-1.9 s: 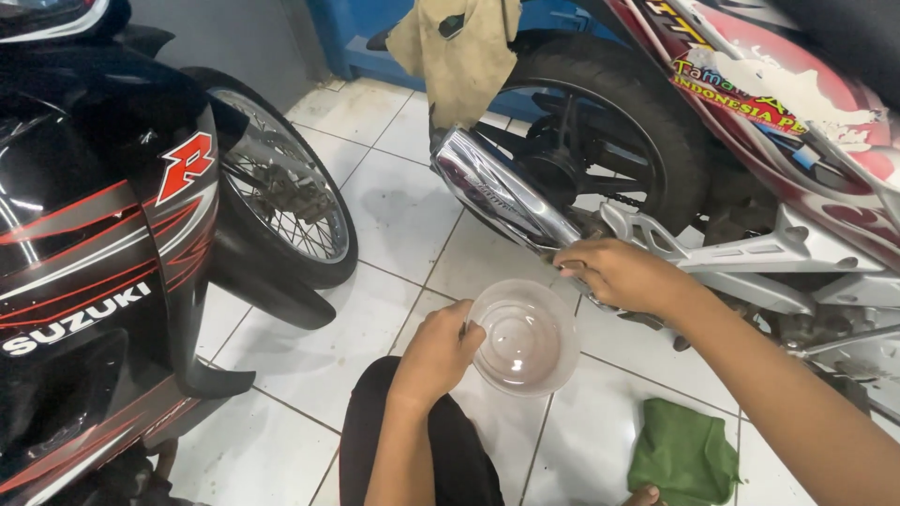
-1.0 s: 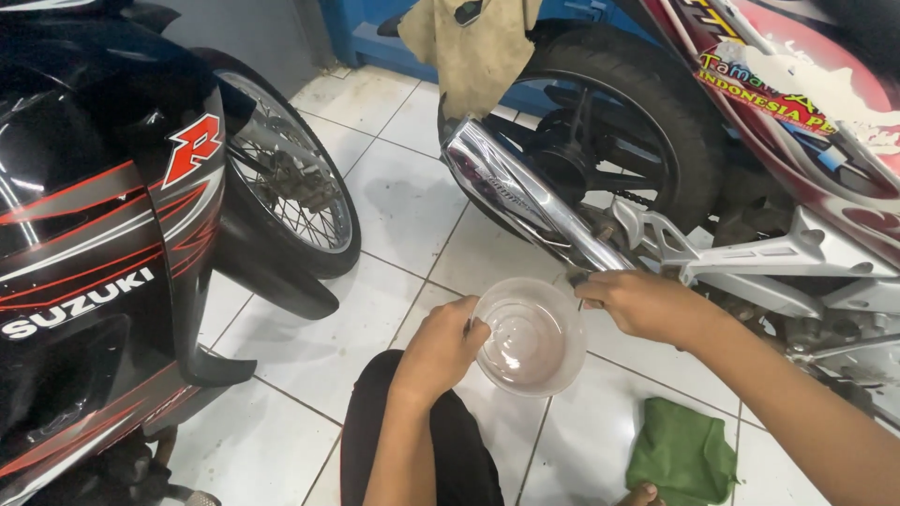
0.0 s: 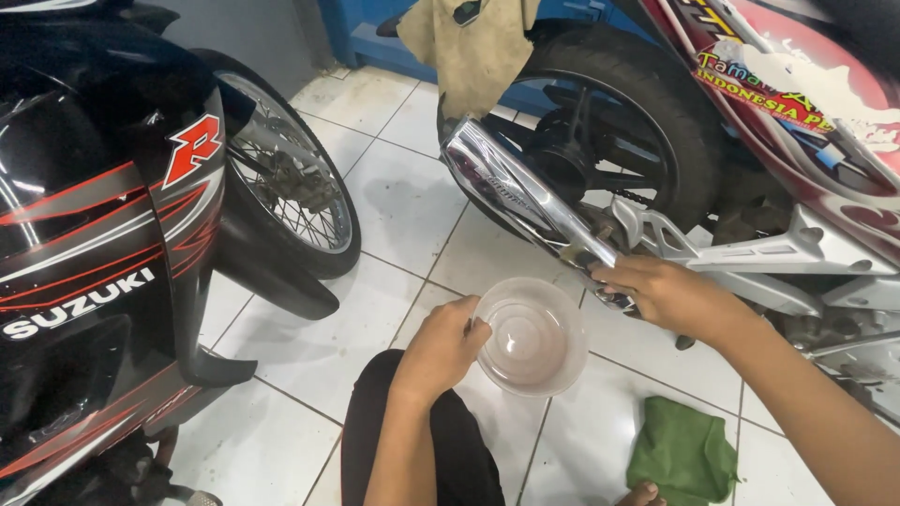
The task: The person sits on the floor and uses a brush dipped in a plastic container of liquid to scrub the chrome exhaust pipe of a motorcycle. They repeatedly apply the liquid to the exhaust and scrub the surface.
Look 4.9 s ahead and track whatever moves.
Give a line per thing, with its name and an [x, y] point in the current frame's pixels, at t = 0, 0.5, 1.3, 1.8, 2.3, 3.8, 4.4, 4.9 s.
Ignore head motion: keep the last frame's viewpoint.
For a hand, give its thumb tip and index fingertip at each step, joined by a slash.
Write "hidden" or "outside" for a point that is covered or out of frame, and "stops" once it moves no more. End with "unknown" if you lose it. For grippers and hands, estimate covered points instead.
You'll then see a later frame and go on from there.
clear plastic container: [529, 337] [532, 338] [537, 341] [545, 340] [547, 340] [542, 339] [536, 329] [519, 328]
small wooden-handled paintbrush: [596, 266] [623, 267] [666, 282] [657, 273] [669, 280] [675, 262] [634, 280] [656, 277]
left hand: [476, 322]/[481, 336] [478, 326]/[461, 333] [490, 327]/[495, 337] [498, 329]/[497, 345] [498, 330]/[497, 347] [491, 331]/[492, 347] [485, 325]/[476, 340] [469, 319]/[469, 312]
right hand: [612, 284]/[596, 280] [647, 295]/[616, 272] [681, 287]/[650, 280] [676, 289]/[649, 274] [673, 287]/[658, 279] [676, 261]/[674, 295] [626, 283]/[614, 281] [648, 276]/[642, 264]

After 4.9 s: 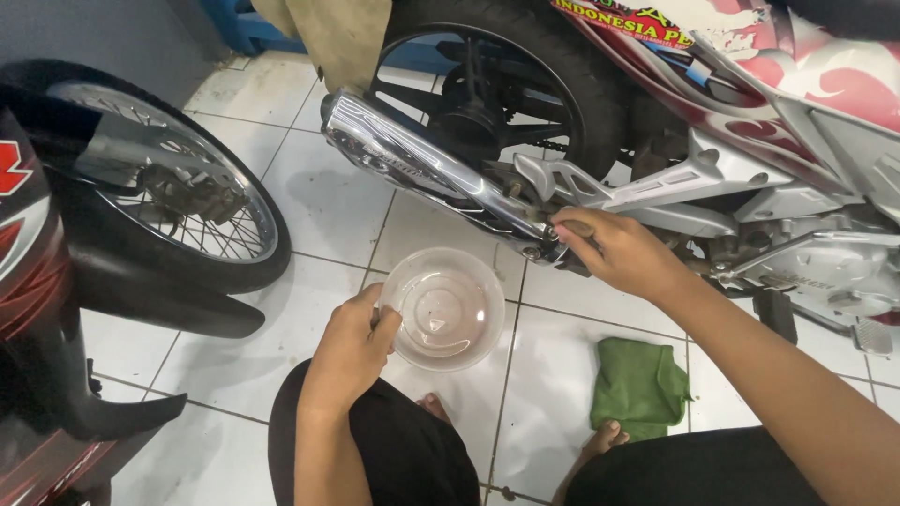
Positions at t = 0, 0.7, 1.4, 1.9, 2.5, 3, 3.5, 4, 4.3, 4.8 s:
clear plastic container: [443, 309] [446, 309] [445, 310] [432, 306] [430, 306] [433, 309] [434, 309] [442, 308] [445, 307] [475, 276]
small wooden-handled paintbrush: [568, 231] [567, 249] [593, 214] [546, 271] [512, 253] [543, 254] [552, 259] [556, 258] [581, 234] [558, 249]
left hand: [387, 311]/[390, 302] [389, 312]/[391, 298] [389, 311]/[400, 312] [373, 312]/[380, 302] [370, 314]/[380, 310] [375, 315]/[382, 307] [375, 314]/[382, 305] [386, 312]/[392, 301] [391, 313]/[392, 297] [422, 267]/[430, 277]
right hand: [560, 230]/[554, 219] [572, 251]/[557, 249] [593, 220]/[581, 211] [539, 275]/[543, 275] [525, 283]/[516, 275] [547, 265]/[539, 266] [560, 277]/[545, 272] [558, 263]/[550, 258] [576, 235]/[573, 227] [552, 250]/[557, 259]

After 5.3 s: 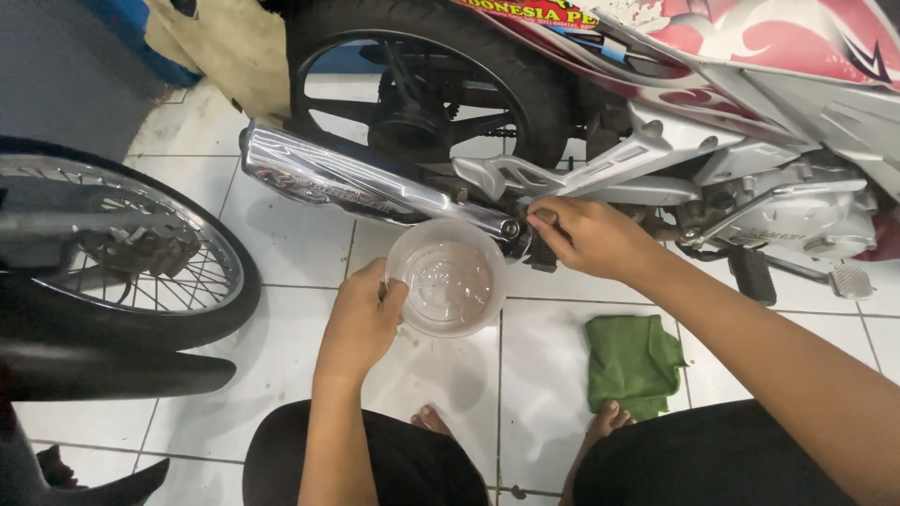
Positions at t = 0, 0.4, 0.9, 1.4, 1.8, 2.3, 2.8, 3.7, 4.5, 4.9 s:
clear plastic container: [446, 277] [428, 280] [424, 283] [423, 285] [422, 284] [420, 285] [418, 283] stops
small wooden-handled paintbrush: [540, 216] [521, 227] [511, 204] [538, 197] [516, 201] [525, 200] [525, 204] [514, 208] [504, 220] [492, 210]
left hand: [394, 283]/[405, 293] [373, 290]/[387, 296] [366, 292]/[380, 296] [366, 292]/[379, 298] [368, 291]/[380, 298] [364, 293]/[377, 301] [363, 292]/[376, 299] [357, 292]/[369, 296] stops
right hand: [532, 217]/[539, 220] [513, 235]/[510, 232] [517, 196]/[509, 202] [529, 197]/[530, 196] [521, 190]/[512, 200] [532, 182]/[527, 196] [512, 202]/[509, 213] [520, 198]/[510, 208] [495, 219]/[483, 229] [503, 206]/[489, 213]

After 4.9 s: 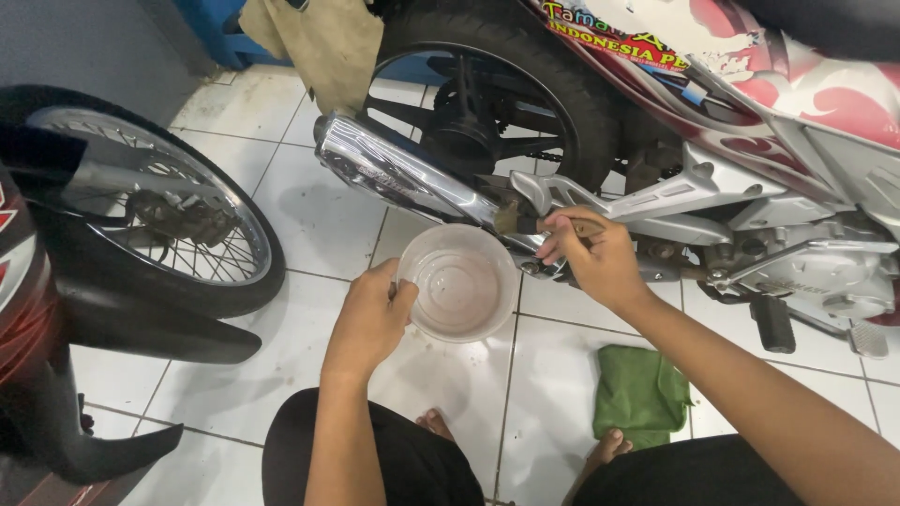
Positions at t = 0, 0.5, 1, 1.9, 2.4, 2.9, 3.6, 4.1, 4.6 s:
small wooden-handled paintbrush: [546, 225] [579, 234] [568, 232] [592, 222] [589, 211] [592, 220] [592, 217] [585, 232] [572, 237]
right hand: [557, 222]/[542, 228] [573, 231]/[567, 243] [560, 229]/[551, 240] [583, 219]/[576, 233] [587, 205]/[570, 214] [594, 204]/[584, 233] [599, 206]/[584, 216] [578, 227]/[577, 245] [574, 225]/[563, 242]

